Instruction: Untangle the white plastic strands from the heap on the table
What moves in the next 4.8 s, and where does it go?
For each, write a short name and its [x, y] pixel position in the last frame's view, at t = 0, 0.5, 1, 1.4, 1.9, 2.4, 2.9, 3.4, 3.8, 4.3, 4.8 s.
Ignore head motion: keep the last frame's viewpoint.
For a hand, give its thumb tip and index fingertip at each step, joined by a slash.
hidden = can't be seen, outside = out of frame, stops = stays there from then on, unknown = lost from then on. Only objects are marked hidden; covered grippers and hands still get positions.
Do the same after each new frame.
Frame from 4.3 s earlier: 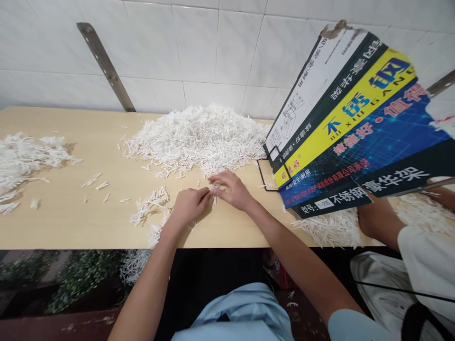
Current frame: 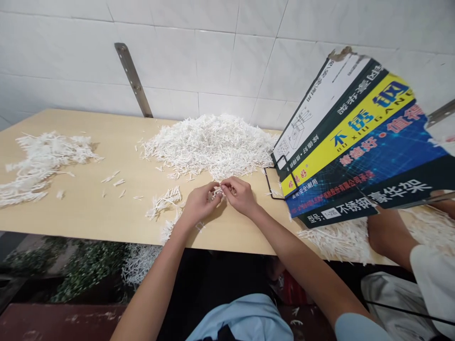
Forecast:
tangled bunch of white plastic strands: [218, 192] [218, 192] [219, 188] [220, 185] [223, 191] [219, 186] [219, 188] [220, 186] [221, 183] [223, 186] [227, 193]
left hand: [221, 193]/[221, 187] [218, 189]/[214, 177] [224, 190]/[217, 195] [221, 189]/[216, 199] [220, 195]/[211, 203] [219, 188]/[214, 198] [219, 191]/[209, 200] [220, 187]/[213, 198] [222, 190]/[217, 199] [224, 191]/[217, 202] [225, 196]/[220, 205]
right hand: [223, 186]/[221, 188] [228, 187]/[226, 191] [223, 183]/[225, 182] [223, 183]/[221, 183] [240, 166]/[240, 172] [222, 187]/[218, 185] [245, 167]/[241, 170] [229, 178]/[228, 185] [226, 178]/[224, 179] [245, 166]/[239, 166] unknown

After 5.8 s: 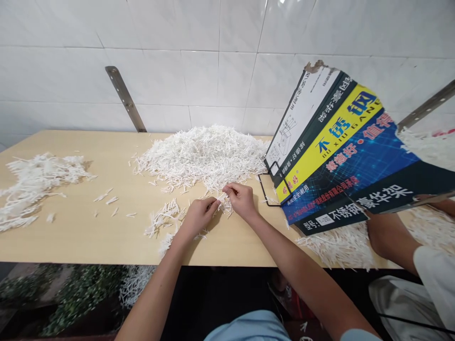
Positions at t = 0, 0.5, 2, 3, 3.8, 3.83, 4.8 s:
tangled bunch of white plastic strands: [223, 201] [217, 200] [224, 203] [215, 199] [216, 203] stops
left hand: [218, 202]/[216, 212] [208, 201]/[212, 192] [218, 201]/[219, 206] [211, 202]/[214, 207] [209, 203]/[213, 206] [209, 204]/[213, 206] [207, 208]/[212, 210]
right hand: [223, 188]/[222, 195] [226, 187]/[223, 189] [226, 183]/[228, 188] [215, 196]/[217, 200] [218, 193]/[218, 179] [215, 197]/[215, 180] unknown

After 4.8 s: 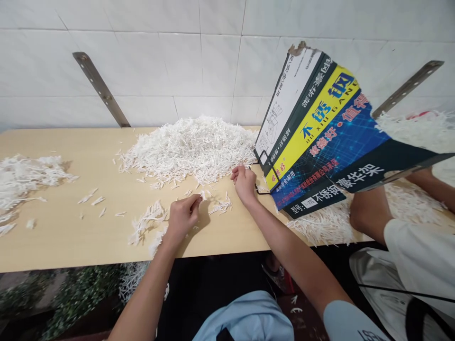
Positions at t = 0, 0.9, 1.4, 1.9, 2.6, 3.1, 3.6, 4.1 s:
tangled bunch of white plastic strands: [204, 196] [207, 190] [146, 208] [108, 238] [2, 323] outside outside [27, 304]
left hand: [199, 201]/[204, 202] [200, 199]/[204, 200] [147, 192]/[149, 191] unknown

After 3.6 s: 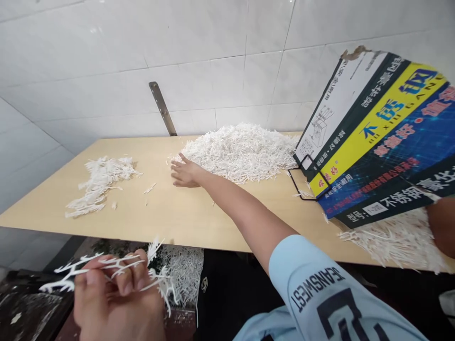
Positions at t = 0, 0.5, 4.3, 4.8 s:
tangled bunch of white plastic strands: [121, 269] [142, 249] hidden hidden
left hand: [102, 266]/[109, 272] [123, 244]/[130, 247] unknown
right hand: [170, 185]/[168, 178] [165, 191]/[161, 182] [174, 203]/[163, 189] [178, 187]/[174, 182]

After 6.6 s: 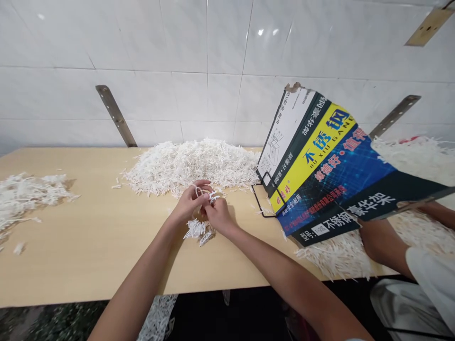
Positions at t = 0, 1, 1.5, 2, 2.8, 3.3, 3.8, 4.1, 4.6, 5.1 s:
tangled bunch of white plastic strands: [204, 216] [214, 223] [199, 228] [218, 216] [199, 215] [209, 199] [205, 195] [186, 190] [189, 190] [209, 194]
left hand: [209, 190]/[210, 181] [212, 223]/[216, 223] [193, 199]/[200, 190] [196, 206]/[201, 198] [197, 201]/[195, 183] [195, 197]/[179, 179] [207, 198]/[204, 203] [186, 189]/[187, 196] [194, 191]/[195, 192] [205, 201]/[206, 203]
right hand: [200, 194]/[203, 210] [233, 171]/[233, 189] [188, 301]/[197, 294] [241, 190]/[232, 190] [193, 202]/[196, 205] [214, 188]/[219, 192] [207, 197]/[213, 196] [203, 207]/[209, 189] [194, 242]/[201, 242] [225, 187]/[221, 195]

